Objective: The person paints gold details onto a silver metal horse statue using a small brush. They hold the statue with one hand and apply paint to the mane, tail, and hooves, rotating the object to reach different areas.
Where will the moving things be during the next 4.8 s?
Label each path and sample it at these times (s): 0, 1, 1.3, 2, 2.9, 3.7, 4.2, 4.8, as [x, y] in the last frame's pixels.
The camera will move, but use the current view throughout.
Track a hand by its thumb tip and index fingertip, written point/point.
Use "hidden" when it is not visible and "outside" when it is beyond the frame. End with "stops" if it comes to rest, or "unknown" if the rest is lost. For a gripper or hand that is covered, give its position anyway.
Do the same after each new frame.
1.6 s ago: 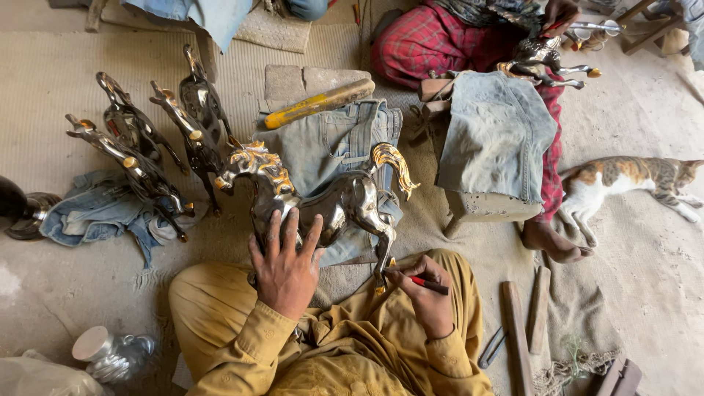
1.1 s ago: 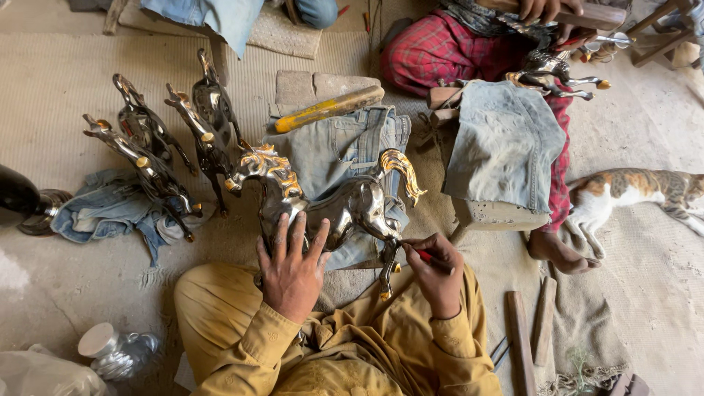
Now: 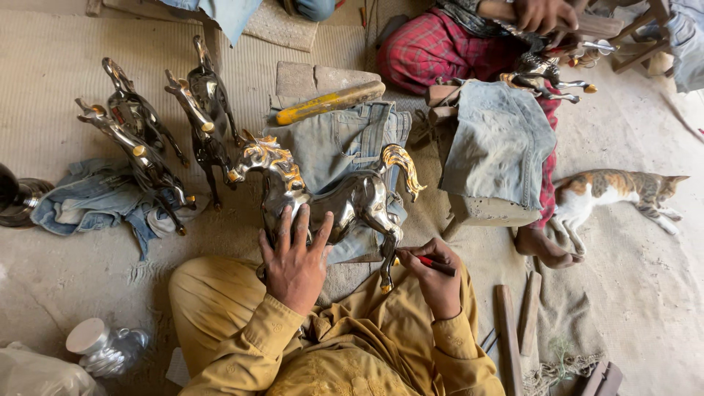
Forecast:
silver horse statue with gold mane and tail: [330, 211] [331, 204] [333, 202] [347, 215] [389, 240] [336, 213] [332, 212] [345, 198]
small red-handled brush tool: [429, 262] [423, 270] [439, 272] [417, 259] [436, 275] [401, 252] [394, 247] [421, 178]
left hand: [330, 249]/[330, 213] [334, 239]/[334, 204] [301, 254]/[284, 234] [218, 346]/[206, 340] [227, 332]/[214, 319] [208, 307]/[206, 311] [255, 148]/[238, 139] [264, 232]/[248, 220]
right hand: [408, 254]/[414, 258] [402, 261]/[408, 266] [422, 258]/[425, 262] [401, 248]/[403, 250] [413, 267]/[419, 268] [378, 247]/[385, 251] [371, 243]/[379, 248] [400, 183]/[408, 181]

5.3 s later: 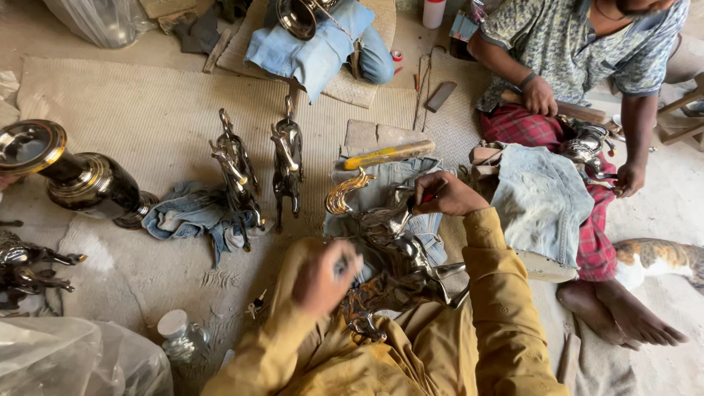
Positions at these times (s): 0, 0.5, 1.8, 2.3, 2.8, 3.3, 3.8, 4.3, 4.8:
silver horse statue with gold mane and tail: [398, 253] [394, 264] [392, 270] stops
small red-handled brush tool: [427, 199] [443, 247] [430, 246] [430, 258] [423, 277] [423, 285] [429, 271] [424, 293] [421, 296]
left hand: [356, 264]/[349, 263] [359, 208]/[353, 190] [355, 215]/[348, 198] [356, 216]/[350, 199] [357, 216]/[351, 199] [360, 217]/[353, 200] [360, 216]/[352, 199] [357, 218]/[350, 202] [357, 220]/[350, 205]
right hand: [414, 213]/[420, 205] [429, 236]/[433, 238] [413, 234]/[420, 242] [414, 253]/[418, 254] [407, 267]/[413, 271] [409, 283]/[408, 276] [413, 272]/[414, 266] [411, 275]/[415, 283] [407, 279]/[412, 287]

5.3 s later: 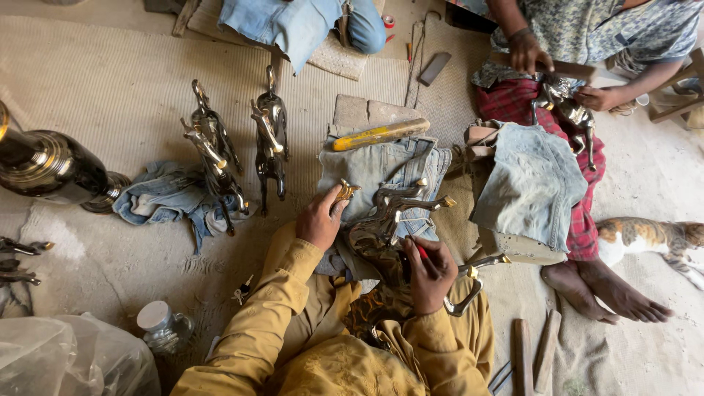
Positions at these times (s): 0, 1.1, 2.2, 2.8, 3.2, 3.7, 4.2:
small red-handled brush tool: [421, 252] [425, 235] [419, 245] [415, 257] [414, 263] [414, 265] [417, 279]
right hand: [411, 246]/[414, 244] [414, 219]/[416, 226] [401, 238]/[404, 237] [400, 249]/[405, 253] [399, 260]/[402, 256] [403, 265]/[399, 259] [401, 264]/[407, 265]

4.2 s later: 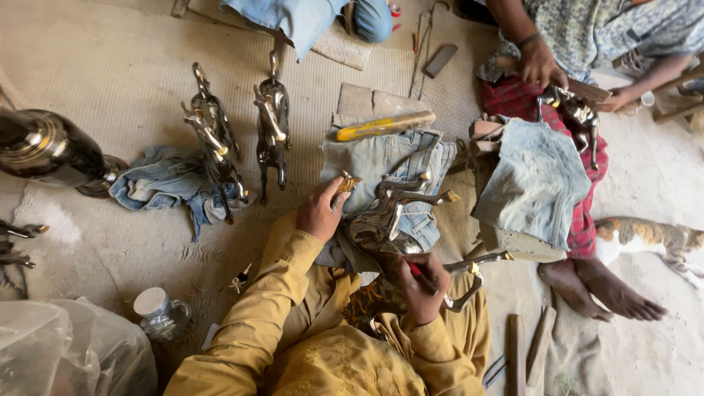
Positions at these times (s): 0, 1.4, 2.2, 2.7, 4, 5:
silver horse statue with gold mane and tail: [387, 249] [390, 248] [390, 247] [394, 243] [387, 202] [389, 203]
small red-handled brush tool: [416, 272] [406, 282] [454, 283] [489, 271] [435, 234] [432, 200]
left hand: [349, 192]/[342, 175] [348, 195]/[341, 179] [350, 191]/[342, 175] [365, 179]/[354, 165] [383, 263]/[363, 200] [388, 266]/[368, 202]
right hand: [401, 257]/[407, 258] [396, 261]/[401, 268] [448, 262]/[446, 266] [470, 256]/[475, 258] [419, 229]/[422, 224] [412, 202]/[420, 201]

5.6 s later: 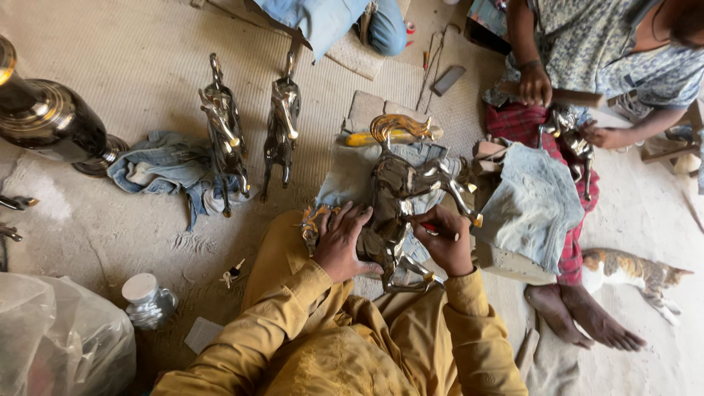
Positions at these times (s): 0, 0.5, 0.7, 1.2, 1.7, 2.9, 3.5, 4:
small red-handled brush tool: [431, 228] [422, 251] [418, 260] [419, 259] [423, 255] [419, 289] [417, 297] [426, 276]
right hand: [415, 223]/[418, 222] [411, 241]/[411, 237] [407, 250]/[409, 246] [406, 253]/[408, 251] [407, 256]/[412, 256] [405, 281]/[406, 283] [401, 287]/[404, 284] [409, 264]/[408, 265]

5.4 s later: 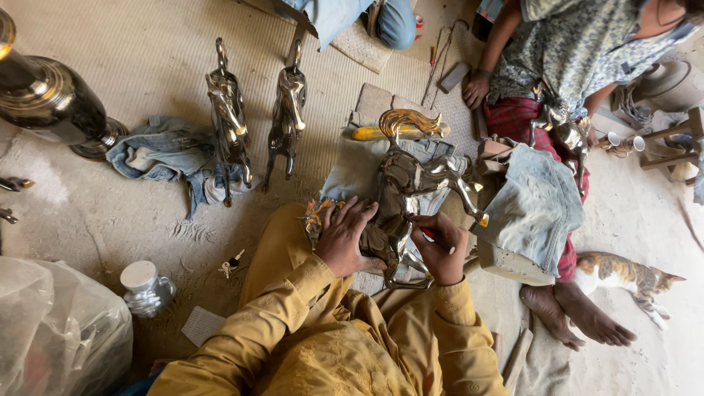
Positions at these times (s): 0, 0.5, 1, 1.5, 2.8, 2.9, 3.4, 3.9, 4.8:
silver horse statue with gold mane and tail: [394, 207] [396, 207] [394, 205] [392, 205] [393, 207] [393, 206] [392, 205] [393, 204] [411, 197]
small red-handled brush tool: [430, 234] [421, 254] [416, 257] [423, 250] [417, 280] [415, 284] [408, 291] [479, 212] [499, 232]
left hand: [384, 269]/[374, 204] [385, 267]/[375, 202] [382, 267]/[372, 201] [382, 268]/[371, 202] [382, 268]/[372, 202] [381, 268]/[372, 203] [382, 265]/[371, 201] [316, 231]/[289, 212] [375, 170]/[364, 151]
right hand: [416, 228]/[416, 227] [408, 243]/[410, 236] [404, 247]/[406, 245] [404, 246]/[409, 247] [403, 273]/[405, 272] [401, 277]/[402, 275] [396, 282]/[398, 279] [472, 192]/[473, 194] [495, 208]/[497, 215]

